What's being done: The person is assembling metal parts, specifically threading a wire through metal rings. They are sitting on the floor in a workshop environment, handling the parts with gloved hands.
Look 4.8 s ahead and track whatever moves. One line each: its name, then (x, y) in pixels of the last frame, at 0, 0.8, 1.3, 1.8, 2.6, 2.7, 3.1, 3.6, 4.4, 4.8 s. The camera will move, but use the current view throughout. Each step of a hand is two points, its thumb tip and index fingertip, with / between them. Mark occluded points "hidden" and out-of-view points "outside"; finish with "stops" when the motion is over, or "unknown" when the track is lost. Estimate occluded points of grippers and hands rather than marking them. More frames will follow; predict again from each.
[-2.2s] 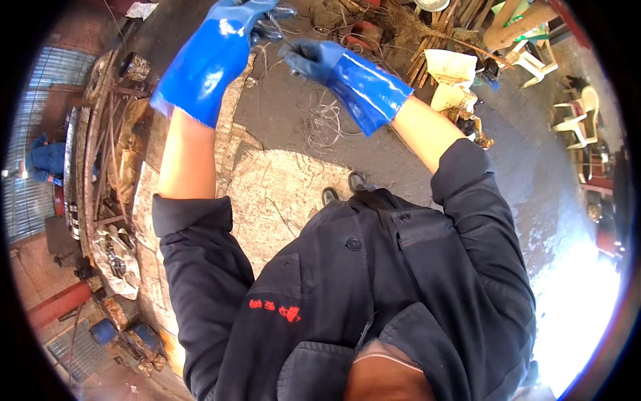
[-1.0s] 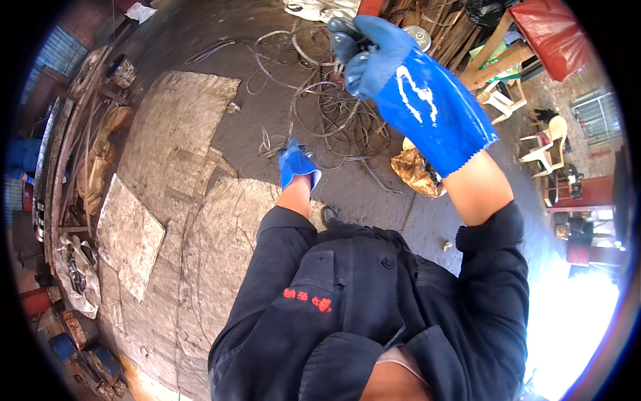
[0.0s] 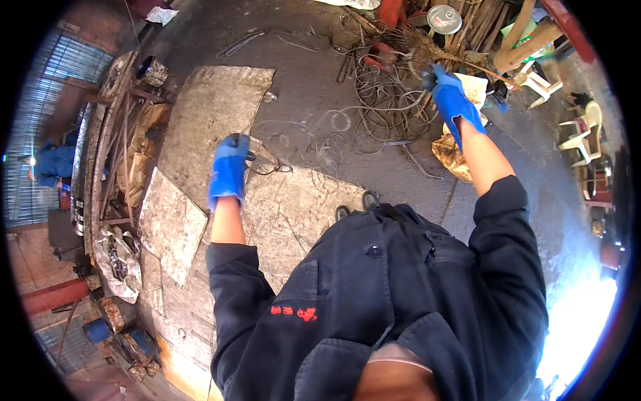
long thin dark wire: (335, 112) (370, 117) (385, 77) (429, 75) (447, 110) (420, 79) (408, 91) (376, 66) (277, 186) (256, 298)
left hand: (246, 136)/(246, 140) (158, 147)/(161, 147) (207, 107)/(213, 106) (361, 146)/(350, 122) (346, 99)/(343, 105) (332, 50)/(332, 55) outside outside (171, 252)/(176, 253) (230, 379)/(234, 375)
right hand: (433, 64)/(427, 64) (555, 112)/(557, 99) unknown

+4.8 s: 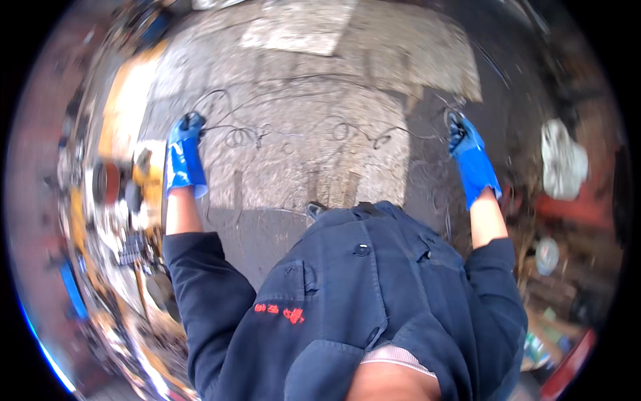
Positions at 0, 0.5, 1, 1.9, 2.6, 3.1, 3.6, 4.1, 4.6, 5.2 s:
long thin dark wire: (325, 125) (243, 180) (196, 217) (158, 141) (170, 99) (170, 97) (166, 120) stops
left hand: (201, 114)/(204, 118) (152, 237)/(161, 237) (140, 280)/(146, 280) (104, 179)/(109, 180) (121, 123)/(123, 122) (132, 115)/(134, 113) (130, 121)/(137, 122) (125, 139)/(128, 138) (119, 142)/(121, 145) (117, 131)/(122, 135)
right hand: (461, 117)/(453, 117) (292, 73)/(290, 71) (171, 116)/(172, 117) (125, 99)/(127, 98) (125, 81)/(128, 79) (128, 89)/(131, 87) (130, 115)/(135, 116) (119, 149)/(122, 149) (120, 196)/(124, 196) (111, 175)/(116, 172)

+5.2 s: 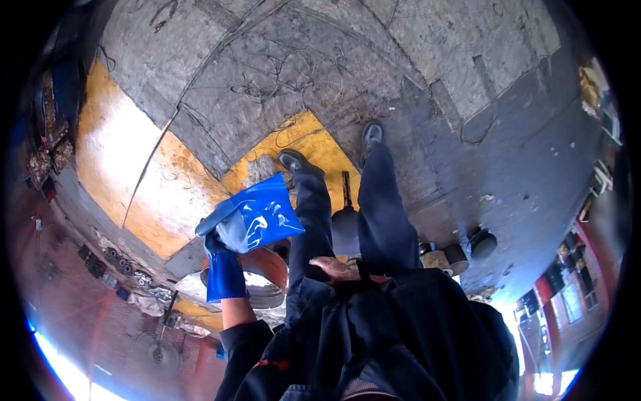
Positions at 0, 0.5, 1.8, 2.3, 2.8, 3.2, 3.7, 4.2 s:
wad of grey cotton waste: (261, 169) (261, 169) (261, 169) (261, 169) (275, 166) (281, 165) (204, 215) (308, 156)
left hand: (204, 222)/(218, 211) (207, 190)/(214, 189) (229, 209)/(224, 190) (255, 243)/(238, 232) (291, 190)/(292, 190) (288, 192)/(287, 195) (222, 248)/(217, 242) (328, 231)/(321, 207)
right hand: (316, 279)/(310, 264) (343, 271)/(339, 269) (321, 214)/(309, 197) (251, 247)/(240, 248) (405, 121)/(399, 104) (378, 162)/(377, 143) (341, 230)/(341, 198) (325, 216)/(321, 211)

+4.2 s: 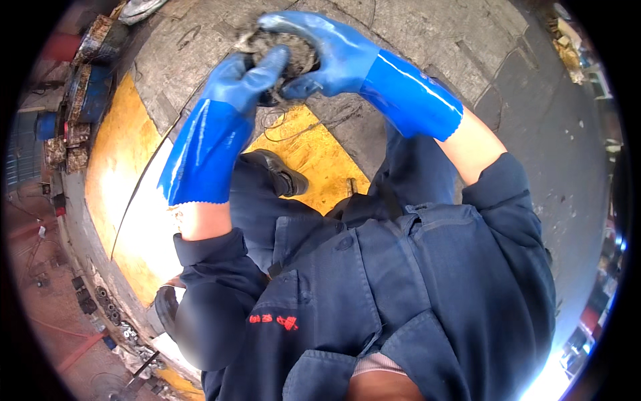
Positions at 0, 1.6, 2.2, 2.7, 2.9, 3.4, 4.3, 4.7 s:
long thin dark wire: (301, 120) (271, 72) (268, 85) (281, 82) (266, 72) (250, 75) (273, 86) (267, 81)
wad of grey cotton waste: (278, 58) (310, 85) (284, 85) (312, 29) (326, 7) (249, 84) (277, 66) (268, 73)
left hand: (280, 52)/(278, 52) (257, 70)/(267, 68) (271, 97)/(269, 101) (257, 97)/(265, 95) (245, 93)/(268, 91) (240, 78)/(261, 61) (284, 86)/(290, 85) (314, 90)/(309, 81)
right hand: (289, 86)/(268, 19) (312, 76)/(301, 77) (298, 80)/(287, 78) (330, 32)/(329, 28) (337, 16)/(340, 6) (251, 104)/(266, 71) (296, 54)/(293, 55) (282, 77)/(289, 66)

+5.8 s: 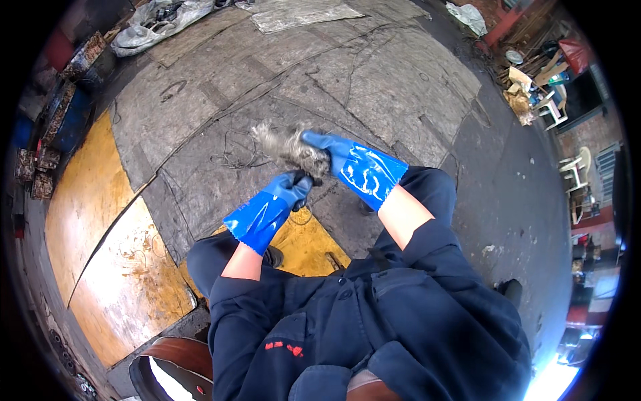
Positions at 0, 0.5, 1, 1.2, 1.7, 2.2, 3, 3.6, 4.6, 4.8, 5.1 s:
long thin dark wire: (280, 165) (294, 162) (304, 163) (313, 167) (319, 166) (311, 154) (317, 157) (311, 178) (323, 165) (324, 165) (315, 152)
wad of grey cotton waste: (295, 149) (308, 153) (312, 147) (321, 133) (343, 128) (345, 127) (439, 96) (343, 195) (364, 120) (346, 133) (365, 100)
left hand: (312, 179)/(313, 184) (318, 176)/(317, 187) (316, 177)/(318, 185) (317, 182)/(318, 188) (305, 188)/(309, 193) (303, 168)/(313, 172) (308, 179)/(312, 185) (313, 186)/(309, 191) (310, 177)/(302, 166) (323, 174)/(317, 159) (305, 157)/(309, 160)
right hand: (305, 136)/(296, 141) (313, 135)/(307, 137) (319, 143)/(313, 134) (331, 134)/(325, 124) (353, 115)/(346, 116) (347, 107)/(342, 115) (427, 101)/(432, 88) (336, 184)/(322, 174) (379, 131)/(376, 117) (361, 137)/(353, 122) (362, 103)/(361, 99)

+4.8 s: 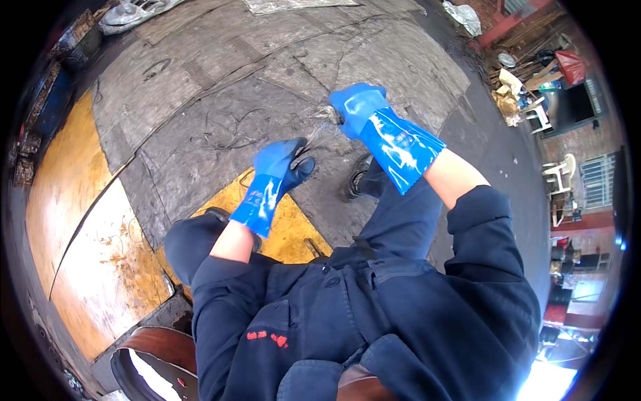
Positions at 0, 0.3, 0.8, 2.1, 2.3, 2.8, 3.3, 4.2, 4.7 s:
long thin dark wire: (306, 148) (296, 134) (285, 133) (218, 165) (215, 157) (253, 161) (208, 170) (196, 150) (195, 135)
wad of grey cotton waste: (330, 116) (352, 83) (296, 136) (365, 110) (304, 149) (248, 188) (296, 122) (343, 73) (340, 58)
left hand: (304, 157)/(298, 142) (286, 139)/(289, 142) (289, 153)/(290, 144) (191, 120)/(206, 115) (177, 118)/(193, 107) (202, 94)/(233, 72) unknown
right hand: (345, 121)/(338, 105) (348, 86)/(348, 82) (294, 126)/(291, 123) (358, 106)/(351, 99) (306, 157)/(296, 143) (239, 196)/(240, 182) (298, 126)/(298, 114) (357, 78)/(352, 69) (352, 67)/(351, 59)

